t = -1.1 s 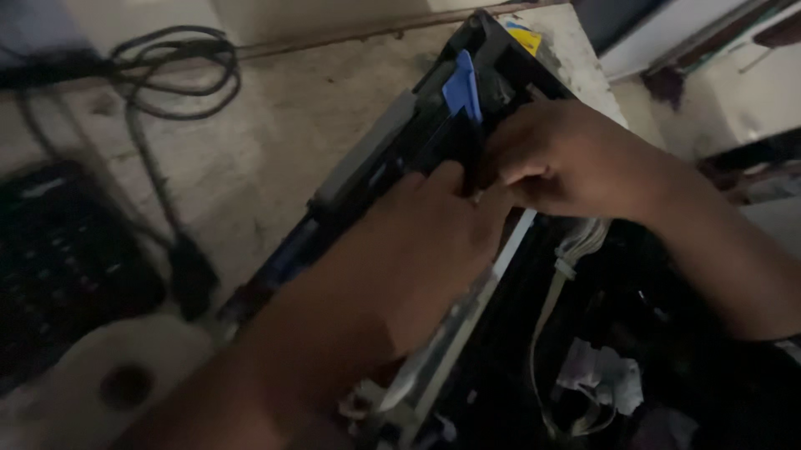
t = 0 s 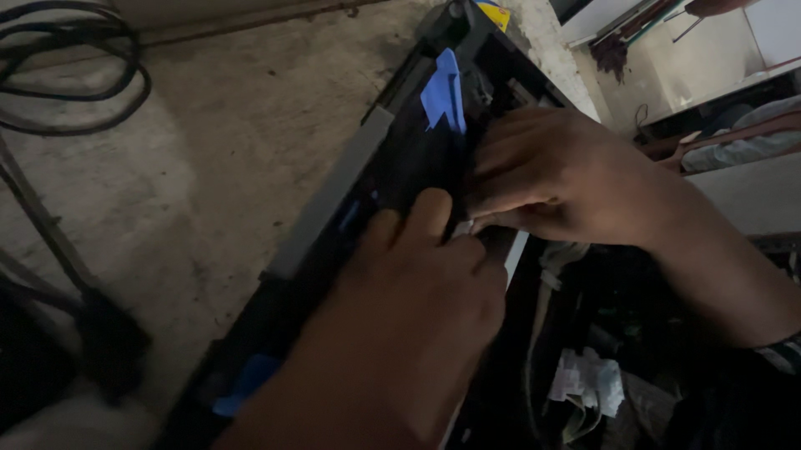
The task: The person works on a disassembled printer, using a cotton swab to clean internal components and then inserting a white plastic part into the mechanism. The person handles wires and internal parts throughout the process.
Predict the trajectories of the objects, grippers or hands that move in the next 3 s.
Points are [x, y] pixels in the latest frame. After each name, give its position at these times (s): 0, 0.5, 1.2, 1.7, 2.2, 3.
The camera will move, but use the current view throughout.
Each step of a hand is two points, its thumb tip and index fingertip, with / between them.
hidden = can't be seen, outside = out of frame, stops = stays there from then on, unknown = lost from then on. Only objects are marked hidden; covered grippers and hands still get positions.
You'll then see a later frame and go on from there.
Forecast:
translucent white plastic part: [467, 228] [462, 243] [482, 300] [469, 303] [461, 302] [432, 296]
left hand: [493, 377]/[447, 317] [489, 376]/[502, 268] [487, 316]/[467, 320] [443, 298]/[497, 248] [461, 334]/[468, 246] [394, 326]/[454, 229]
right hand: [479, 226]/[467, 213] [485, 235]/[479, 221] [485, 222]/[475, 212] [490, 212]/[475, 202] [503, 350]/[474, 317] [467, 229]/[448, 218]

